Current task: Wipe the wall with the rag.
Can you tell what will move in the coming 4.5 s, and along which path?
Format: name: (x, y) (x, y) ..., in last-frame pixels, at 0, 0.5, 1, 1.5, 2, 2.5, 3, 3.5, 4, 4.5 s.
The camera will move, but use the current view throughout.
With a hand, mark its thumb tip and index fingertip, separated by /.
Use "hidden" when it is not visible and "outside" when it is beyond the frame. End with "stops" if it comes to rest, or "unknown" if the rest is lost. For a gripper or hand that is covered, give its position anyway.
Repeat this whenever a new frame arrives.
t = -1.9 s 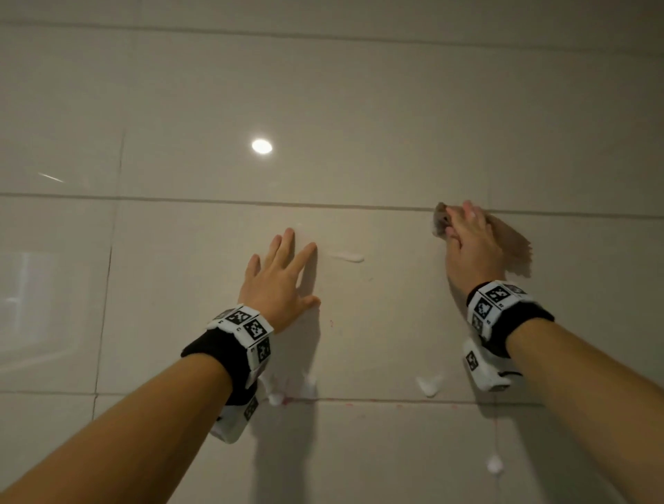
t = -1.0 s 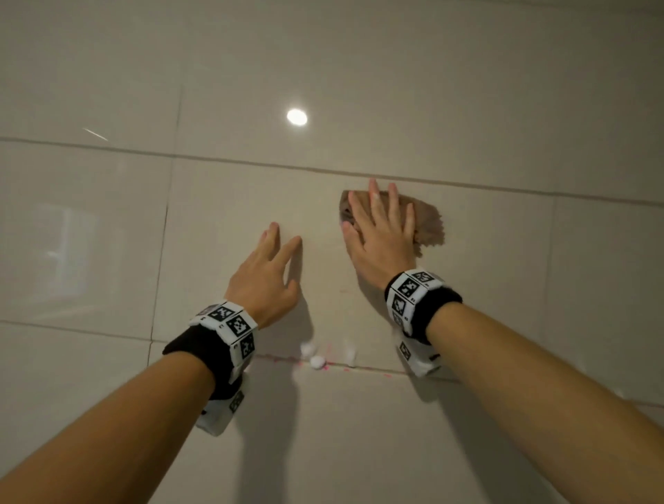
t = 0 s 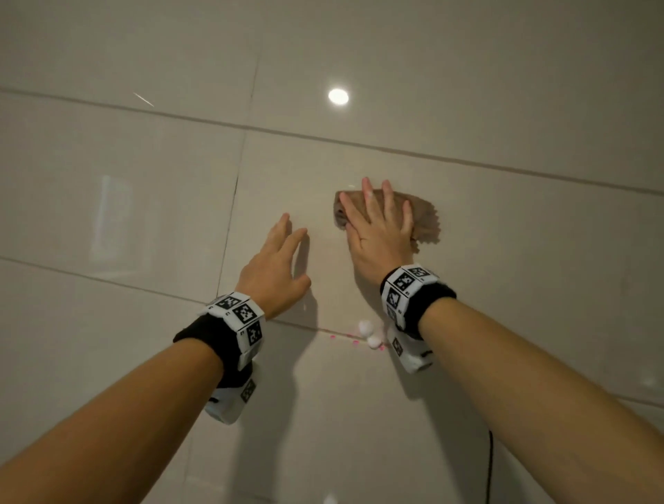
brown rag: (386, 212) (343, 201) (383, 219) (417, 166) (532, 249) (609, 244) (630, 349) (642, 356) outside outside
left hand: (304, 276)/(300, 226) (251, 283)/(218, 223) (281, 284)/(273, 217) (333, 264)/(332, 203) (422, 272)/(432, 222) (487, 278)/(498, 233) (546, 320)/(571, 278) (538, 348)/(558, 305) (570, 351)/(588, 311) (649, 386)/(663, 341)
right hand: (351, 225)/(344, 195) (310, 218)/(299, 190) (352, 246)/(336, 224) (384, 176)/(376, 145) (493, 262)/(485, 230) (565, 252)/(560, 218) (590, 362)/(578, 326) (597, 362)/(590, 325) (636, 334)/(626, 295) outside

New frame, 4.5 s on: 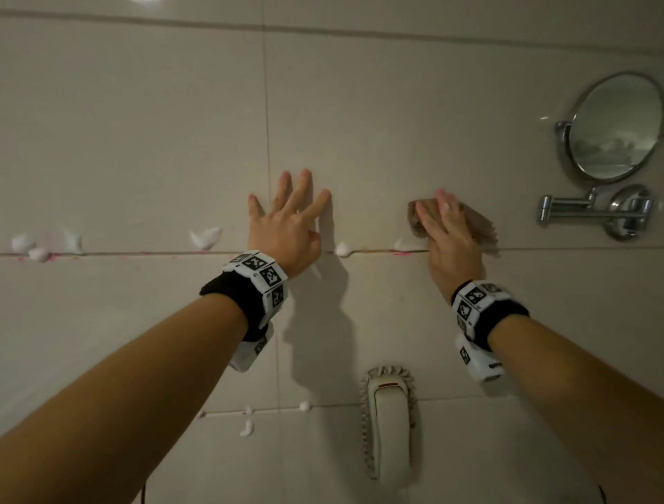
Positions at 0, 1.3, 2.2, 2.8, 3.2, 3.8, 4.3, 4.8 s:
brown rag: (452, 220) (353, 253) (358, 248) (466, 261) (386, 253) (435, 262) (298, 268) (282, 287)
left hand: (309, 234)/(324, 190) (290, 251)/(314, 204) (279, 253)/(294, 200) (339, 255)/(359, 201) (314, 251)/(338, 202) (301, 249)/(329, 200) (237, 249)/(273, 199) (221, 253)/(256, 207)
right hand: (438, 235)/(422, 206) (321, 265)/(305, 250) (351, 275)/(327, 253) (449, 278)/(437, 263) (368, 272)/(354, 262) (420, 275)/(403, 266) (289, 290)/(277, 289) (268, 305)/(256, 309)

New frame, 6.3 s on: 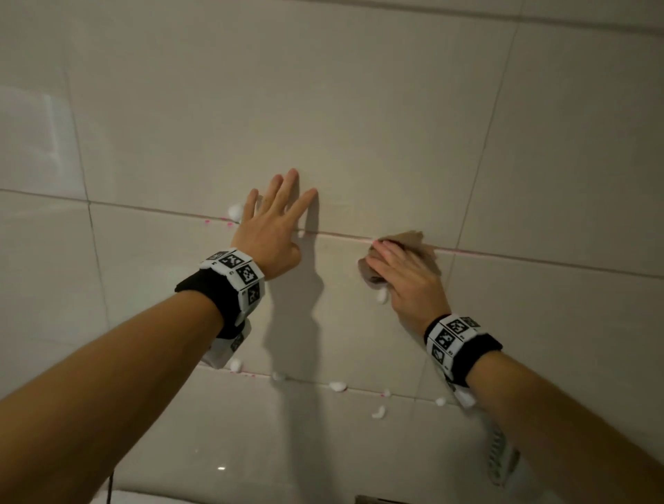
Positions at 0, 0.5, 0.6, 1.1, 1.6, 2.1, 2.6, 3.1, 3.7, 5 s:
brown rag: (398, 256) (310, 246) (341, 250) (249, 237) (305, 214) (224, 269) (179, 222) (263, 238) (144, 237) (172, 222)
left hand: (287, 246)/(309, 188) (243, 230)/(273, 183) (241, 231)/(269, 185) (187, 229)/(212, 178) (166, 232)/(185, 179) (129, 241)/(148, 188) (125, 237)/(145, 187) (142, 240)/(152, 188) (89, 243)/(100, 192) (128, 232)/(131, 186)
right hand: (397, 277)/(373, 256) (313, 266)/(287, 246) (340, 268)/(315, 248) (248, 257)/(221, 238) (294, 228)/(289, 198) (218, 285)/(200, 272) (179, 240)/(153, 223) (256, 241)/(240, 229) (119, 250)/(130, 252) (173, 241)/(164, 229)

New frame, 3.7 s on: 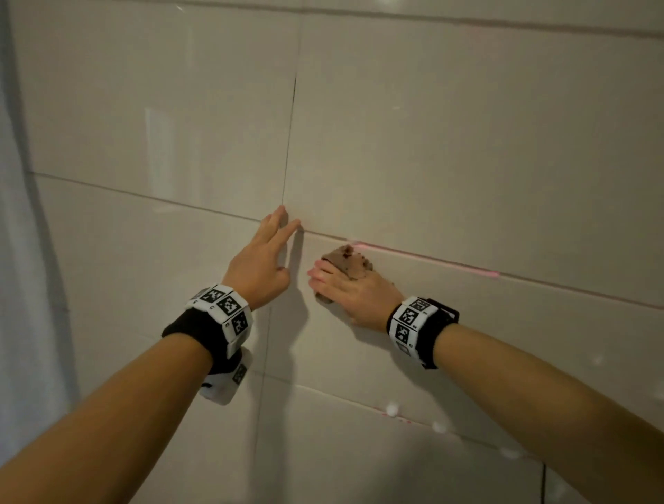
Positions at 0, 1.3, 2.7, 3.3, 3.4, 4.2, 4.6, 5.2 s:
brown rag: (342, 269) (360, 254) (349, 224) (571, 285) (582, 279) (455, 131) (353, 271) (339, 247)
left hand: (280, 269)/(294, 218) (317, 260)/(323, 215) (297, 262)/(298, 204) (365, 280)/(384, 218) (370, 283)/(392, 220) (332, 244)/(327, 182) (302, 272)/(304, 211) (271, 284)/(267, 225)
right hand: (332, 284)/(316, 281) (365, 274)/(348, 260) (326, 258)/(321, 238) (542, 302)/(539, 272) (547, 292)/(552, 263) (426, 163)/(428, 121) (343, 304)/(330, 275) (337, 275)/(319, 252)

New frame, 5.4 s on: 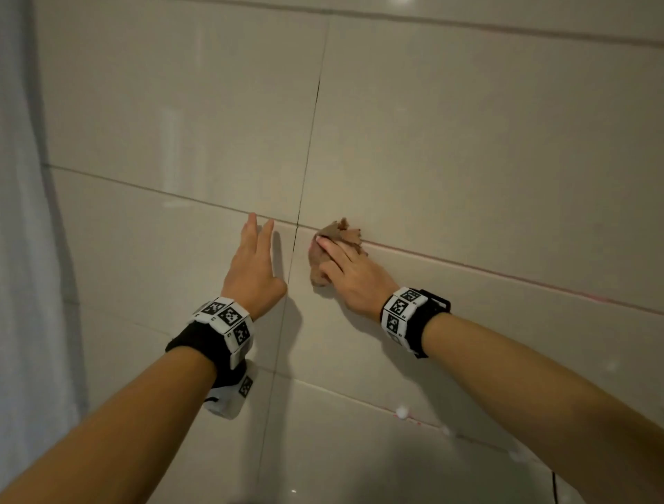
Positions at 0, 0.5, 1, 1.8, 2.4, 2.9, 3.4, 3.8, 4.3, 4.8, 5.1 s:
brown rag: (335, 247) (328, 251) (325, 252) (323, 254) (377, 268) (461, 288) (506, 304) (547, 312) (620, 333) (615, 361) (641, 370)
left hand: (271, 279)/(268, 222) (279, 273)/(284, 217) (285, 272)/(291, 216) (296, 272)/(298, 215) (322, 276)/(341, 217) (403, 281)/(430, 220) (445, 302)/(476, 239) (479, 313)/(513, 248) (524, 325)/(561, 258) (540, 325)/(574, 258) (588, 335)/(605, 268)
right hand: (338, 272)/(328, 267) (332, 285)/(325, 253) (337, 284)/(327, 273) (327, 277)/(331, 247) (378, 291)/(383, 258) (463, 309)/(464, 278) (502, 327)/(509, 288) (545, 332)/(549, 297) (619, 346)/(620, 315) (620, 325)/(623, 313) (644, 333)/(649, 318)

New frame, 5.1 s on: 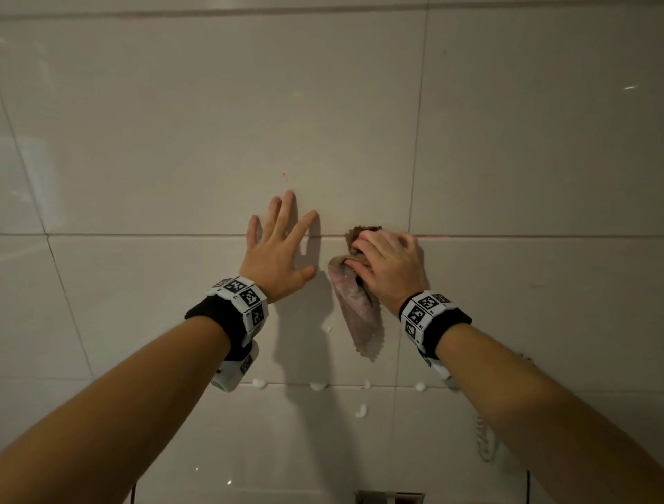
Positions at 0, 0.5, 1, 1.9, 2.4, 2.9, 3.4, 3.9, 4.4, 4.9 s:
brown rag: (357, 285) (408, 287) (438, 287) (453, 279) (368, 248) (325, 264) (278, 250) (412, 316) (501, 255) (434, 280)
left hand: (315, 267)/(311, 209) (354, 264)/(349, 205) (368, 261)/(363, 201) (363, 258)/(359, 200) (283, 254)/(266, 187) (238, 265)/(222, 200) (232, 255)/(213, 189) (310, 272)/(306, 207) (370, 272)/(362, 207) (363, 275)/(359, 211)
right hand: (351, 254)/(360, 241) (399, 255)/(404, 243) (431, 261)/(438, 239) (466, 253)/(477, 230) (375, 231)/(380, 205) (332, 241)/(324, 217) (275, 232)/(262, 212) (412, 294)/(405, 269) (514, 229)/(538, 208) (432, 277)/(443, 223)

